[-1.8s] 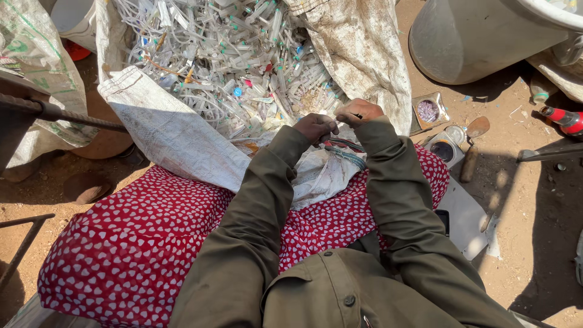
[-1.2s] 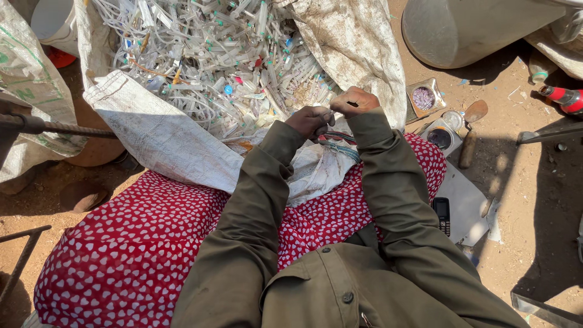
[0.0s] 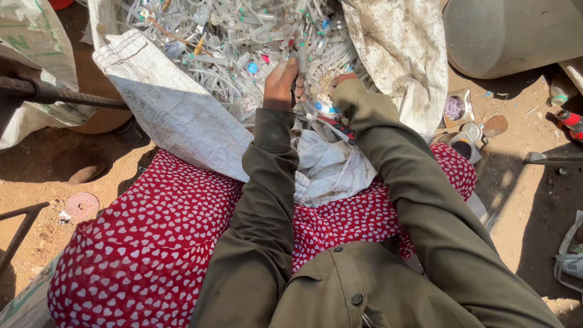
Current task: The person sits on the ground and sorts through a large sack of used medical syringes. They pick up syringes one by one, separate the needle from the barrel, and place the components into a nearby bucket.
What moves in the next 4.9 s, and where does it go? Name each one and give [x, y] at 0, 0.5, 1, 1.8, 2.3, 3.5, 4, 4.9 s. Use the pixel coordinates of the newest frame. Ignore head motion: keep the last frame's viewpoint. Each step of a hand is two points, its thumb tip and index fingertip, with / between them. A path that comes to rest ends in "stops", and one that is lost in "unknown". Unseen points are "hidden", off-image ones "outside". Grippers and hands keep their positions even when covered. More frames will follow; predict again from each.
bunch of clear plastic syringes: [301, 56] [285, 53] [288, 62] [337, 97] [288, 86] [335, 101] [370, 88] [363, 121]
left hand: [292, 59]/[300, 69] [280, 48]/[290, 60] [297, 58]/[300, 66] [355, 98]/[349, 106] [279, 67]/[288, 76] [345, 100]/[342, 101] [386, 91]/[385, 91] [351, 102]/[345, 118]
right hand: [336, 92]/[333, 84] [324, 95]/[329, 86] [325, 87]/[329, 87] [365, 110]/[363, 110] [485, 141]/[483, 143] [369, 134]/[363, 140] [362, 144]/[364, 136] [389, 103]/[375, 102]

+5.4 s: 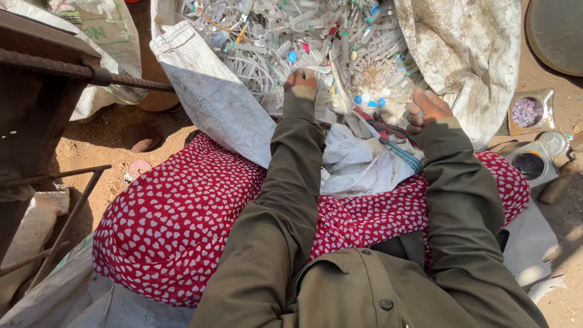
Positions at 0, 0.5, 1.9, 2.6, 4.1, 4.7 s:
bunch of clear plastic syringes: [414, 108] [415, 106] [386, 124] outside hidden hidden
handful of clear syringe barrels: hidden hidden hidden [375, 83] [323, 55] [325, 49]
left hand: [313, 66]/[308, 77] [311, 84]/[305, 89] [337, 56]/[348, 66] [376, 85]/[374, 96] [314, 45]/[327, 43] [316, 40]/[330, 38]
right hand: [418, 90]/[417, 98] [420, 86]/[417, 93] [389, 120]/[386, 129] outside [408, 81]/[408, 71] [402, 82]/[393, 73]

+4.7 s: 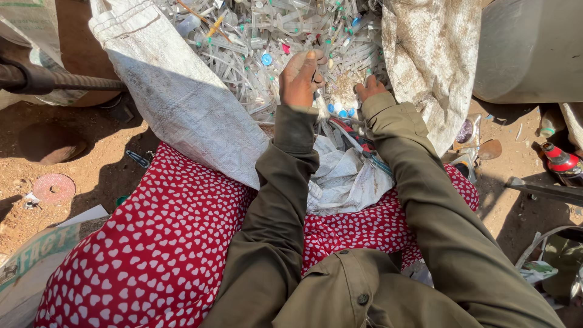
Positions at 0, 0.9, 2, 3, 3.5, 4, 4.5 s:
handful of clear syringe barrels: [316, 66] [348, 120] [376, 128] [399, 124] [390, 121] [385, 126] [393, 125]
left hand: [310, 55]/[320, 54] [356, 97]/[366, 107] [369, 103]/[376, 123] [372, 124]/[364, 125] [375, 124]/[376, 115] [366, 114]/[365, 112] [328, 65]/[325, 66]
right hand: [366, 100]/[359, 90] [397, 137]/[404, 125] [378, 134]/[377, 126] [394, 128]/[386, 123] [389, 131]/[379, 113] [379, 133]/[371, 127] [385, 128]/[377, 124]

